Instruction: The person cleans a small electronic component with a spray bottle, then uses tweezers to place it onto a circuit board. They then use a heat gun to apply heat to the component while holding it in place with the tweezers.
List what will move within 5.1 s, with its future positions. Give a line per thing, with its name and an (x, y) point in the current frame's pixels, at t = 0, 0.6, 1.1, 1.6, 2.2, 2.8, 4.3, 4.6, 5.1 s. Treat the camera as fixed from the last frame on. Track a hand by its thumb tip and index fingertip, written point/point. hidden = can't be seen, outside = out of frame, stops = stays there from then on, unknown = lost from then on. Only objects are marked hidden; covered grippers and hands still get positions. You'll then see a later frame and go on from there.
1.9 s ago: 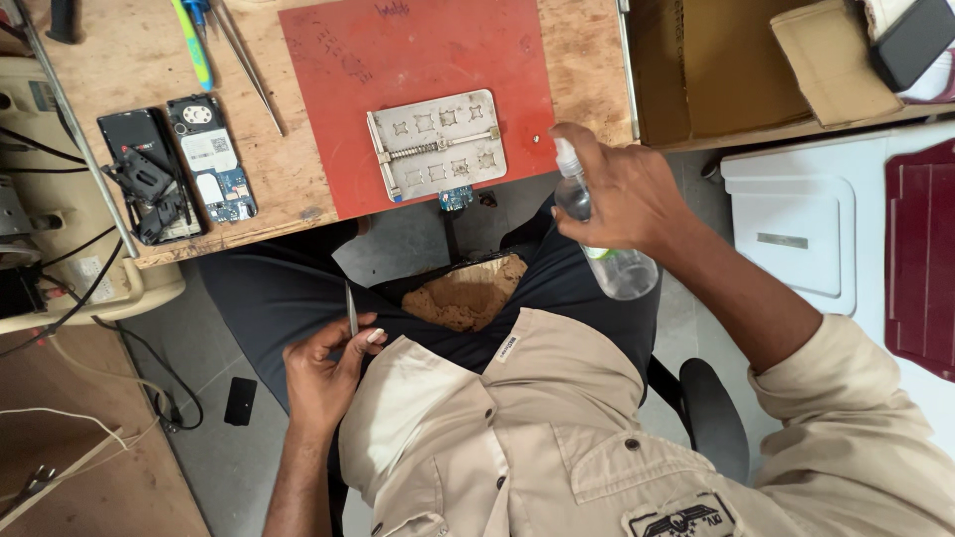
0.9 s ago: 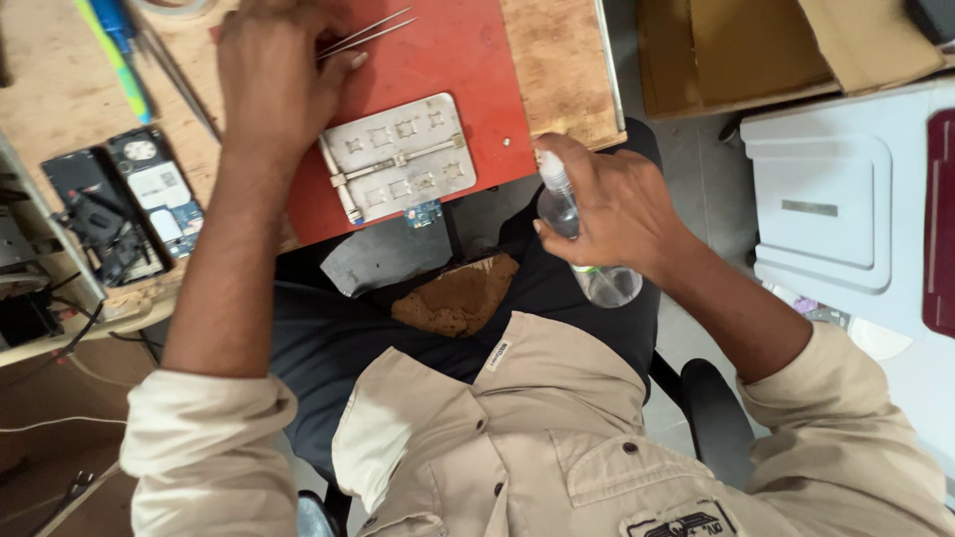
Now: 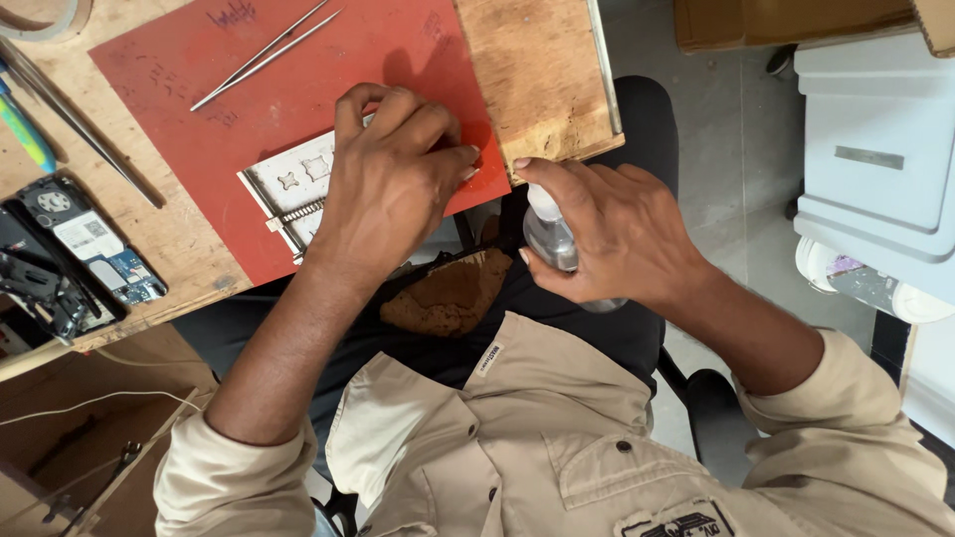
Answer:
clear spray bottle: (563, 245) (553, 246) (556, 246) (561, 248) (562, 255) (552, 270) (554, 287) (571, 278) hidden
tiny metal electronic component: (485, 165) (485, 165) (474, 165) (488, 172) (509, 178) (515, 222) (507, 256) hidden hidden
left hand: (475, 167)/(467, 164) (478, 178)/(469, 145) (469, 167)/(461, 166) (480, 162)/(475, 163) (499, 182)/(494, 173) (515, 208)/(513, 184) (508, 228)/(507, 210) (483, 266)/(480, 257) (381, 333)/(375, 322)
right hand: (526, 246)/(531, 165) (520, 235)/(518, 162) (525, 242)/(526, 162) (529, 246)/(531, 167) (534, 260)/(551, 189) (522, 271)/(542, 204) (526, 286)/(551, 237) (542, 282)/(575, 229) unknown

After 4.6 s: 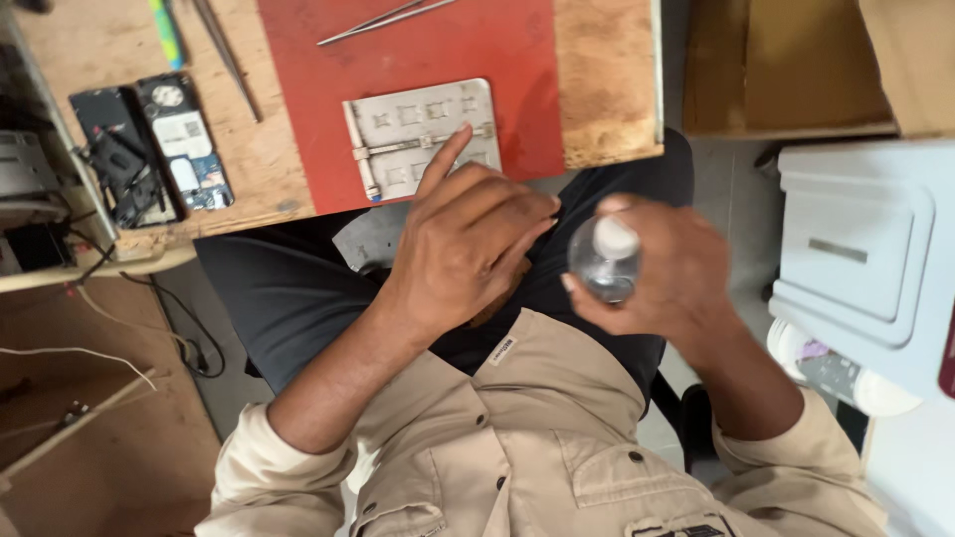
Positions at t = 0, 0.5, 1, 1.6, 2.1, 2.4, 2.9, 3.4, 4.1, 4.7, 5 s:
steel tweezers: (385, 19) (385, 19) (385, 19) (397, 33) (518, 266) (512, 309) (500, 329) (532, 269) (617, 218) (542, 274) (538, 291)
tiny metal electronic component: hidden hidden hidden hidden (385, 295) (381, 310) (387, 301) (366, 305) hidden hidden (384, 299)
left hand: (535, 229)/(538, 216) (416, 292)/(415, 277) (366, 293)/(358, 290) (371, 301)/(354, 292) (379, 303)/(360, 300) (383, 302)/(353, 294) (390, 301)/(358, 295) (374, 307)/(348, 305) (413, 294)/(396, 287) (383, 290)/(383, 263) (373, 325)/(379, 292)

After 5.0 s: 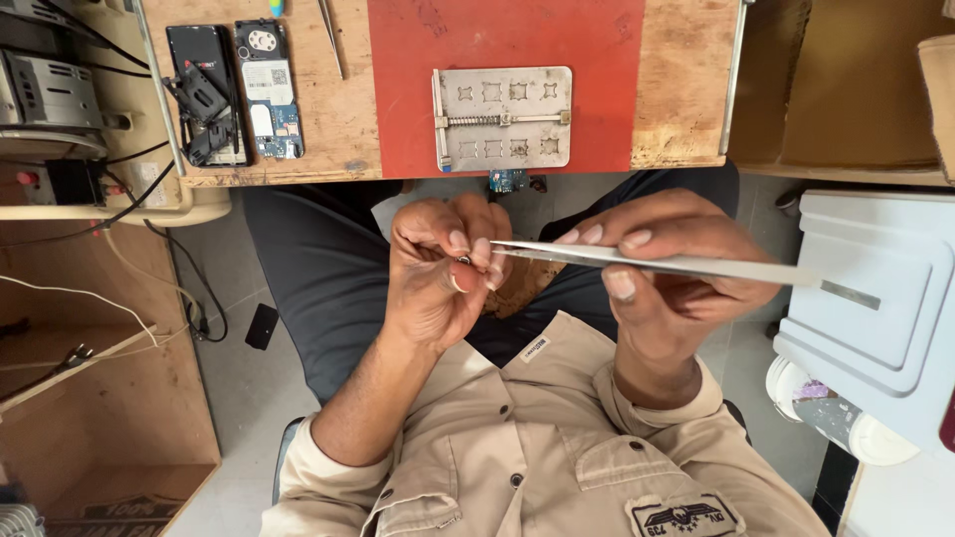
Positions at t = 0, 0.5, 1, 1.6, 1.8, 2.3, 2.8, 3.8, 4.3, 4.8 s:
steel tweezers: (654, 263) (621, 282) (619, 277) (622, 281) (618, 283) (735, 198) (547, 128) hidden hidden hidden
metal circuit board holder: (503, 119) (503, 119) (503, 119) (503, 119) (503, 119) (503, 119) (505, 124) (544, 20) stops
narrow blue circuit board: (506, 180) (506, 180) (506, 180) (506, 180) (506, 180) (506, 180) (506, 180) (516, 132) outside hidden
left hand: (451, 283)/(458, 252) (455, 295)/(456, 265) (454, 291)/(455, 265) (467, 296)/(464, 272) (459, 294)/(459, 271) (433, 205)/(411, 196) (447, 186)/(442, 186) (456, 200)/(443, 205) (456, 215)/(446, 218) (453, 199)/(449, 189)
right hand: (617, 262)/(639, 237) (594, 294)/(605, 258) (585, 286)/(602, 255) (587, 289)/(608, 261) (586, 291)/(608, 263) (645, 178)/(633, 173) (545, 125)/(538, 115) (549, 152)/(511, 136) outside outside

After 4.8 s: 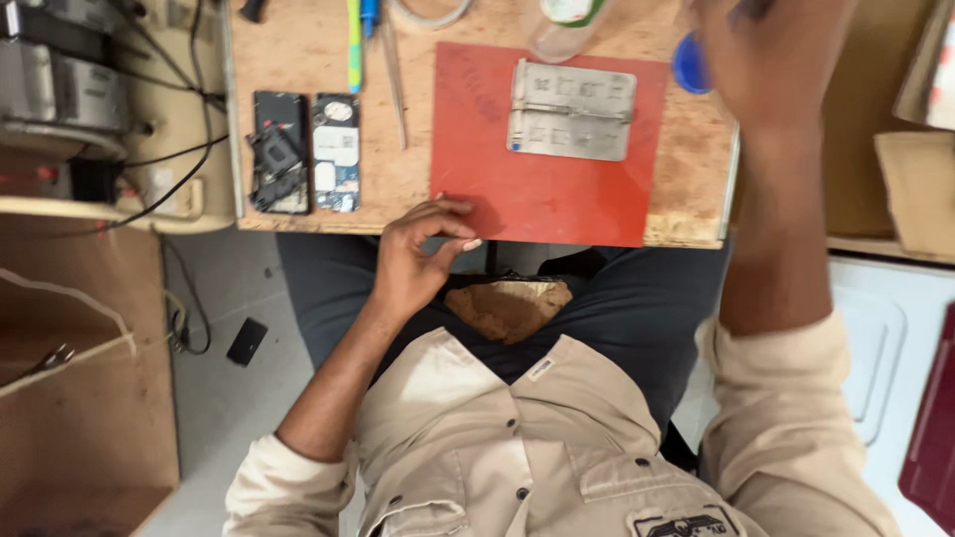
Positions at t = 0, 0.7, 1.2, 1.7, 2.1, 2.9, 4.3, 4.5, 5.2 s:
steel tweezers: hidden (546, 209) (554, 224) (611, 166) (573, 122) (571, 165) (578, 206) (604, 240) (620, 248)
metal circuit board holder: (571, 110) (571, 110) (571, 110) (571, 110) (553, 118) (551, 160) (517, 182) (518, 192) (518, 192)
blue phone circuit board with white label and speaker: (337, 152) (337, 152) (337, 152) (324, 159) (439, 220) (514, 229) (515, 245) stops
left hand: (469, 246)/(468, 236) (495, 218)/(497, 213) (439, 192)/(433, 194) (335, 147)/(291, 98) (439, 188)/(419, 146) (496, 296)/(487, 217) (495, 285)/(457, 199) (447, 297)/(425, 241) (346, 336)/(286, 272)
right hand: (686, 47)/(700, 36) (501, 218)/(508, 193) (517, 209)/(516, 206) (598, 158)/(595, 151) (567, 131)/(572, 115) (577, 154)/(576, 156) (576, 201)/(566, 188) (580, 236)/(586, 228) (600, 249)/(601, 241)

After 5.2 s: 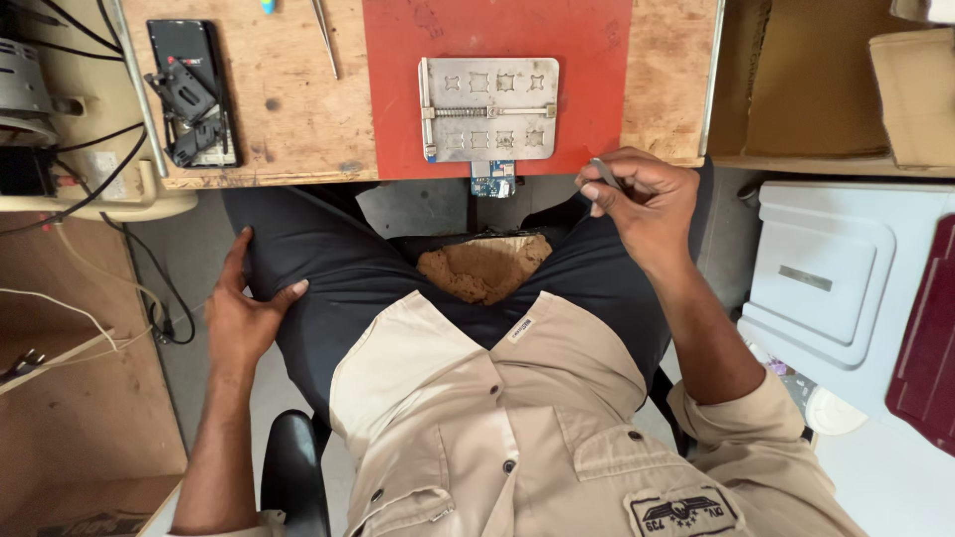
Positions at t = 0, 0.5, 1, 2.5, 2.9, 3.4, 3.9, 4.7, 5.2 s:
steel tweezers: (609, 176) (577, 249) (607, 241) hidden (566, 254) (512, 293) (524, 278) (603, 227) (608, 222)
left hand: (325, 296)/(251, 235) (492, 299)/(497, 264) (477, 275)/(480, 263) (439, 282)/(440, 270) (442, 286)/(440, 277) (449, 280)/(456, 273) (439, 271)/(449, 266) stops
right hand: (587, 179)/(587, 169) (557, 259)/(563, 231) (582, 246)/(572, 240) unknown

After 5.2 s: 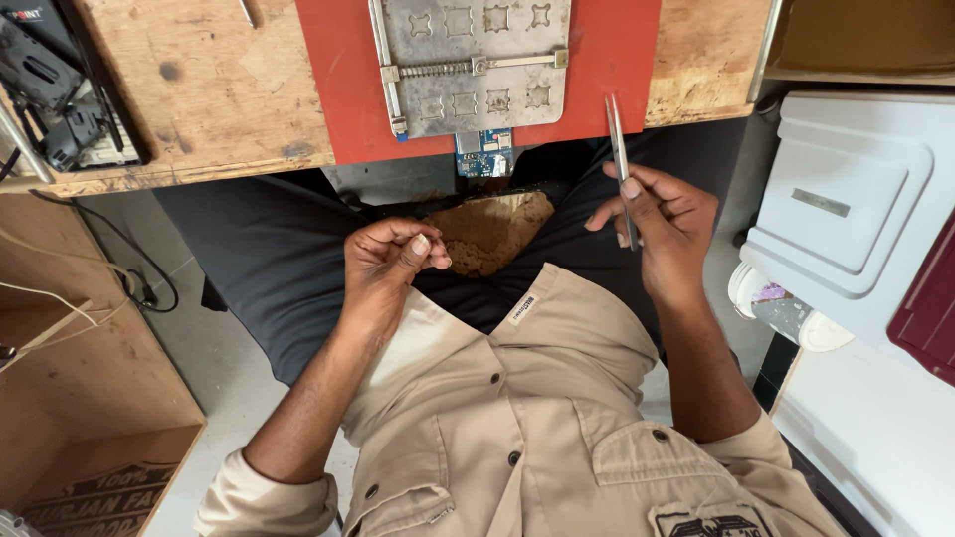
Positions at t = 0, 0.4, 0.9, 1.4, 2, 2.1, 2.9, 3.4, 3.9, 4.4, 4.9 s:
steel tweezers: (622, 170) (629, 171) (607, 193) (522, 229) (522, 230) (520, 230) (522, 229) (510, 227) (507, 223) (613, 176) (659, 24)
right hand: (627, 180)/(611, 166) (636, 180)/(615, 166) (619, 203)/(590, 192) (536, 249)/(517, 235) (530, 241)/(512, 228) (530, 241)/(513, 228) (530, 242)/(513, 228) (525, 249)/(508, 231) (521, 244)/(507, 225) (623, 197)/(611, 167) (709, 84)/(680, 29)

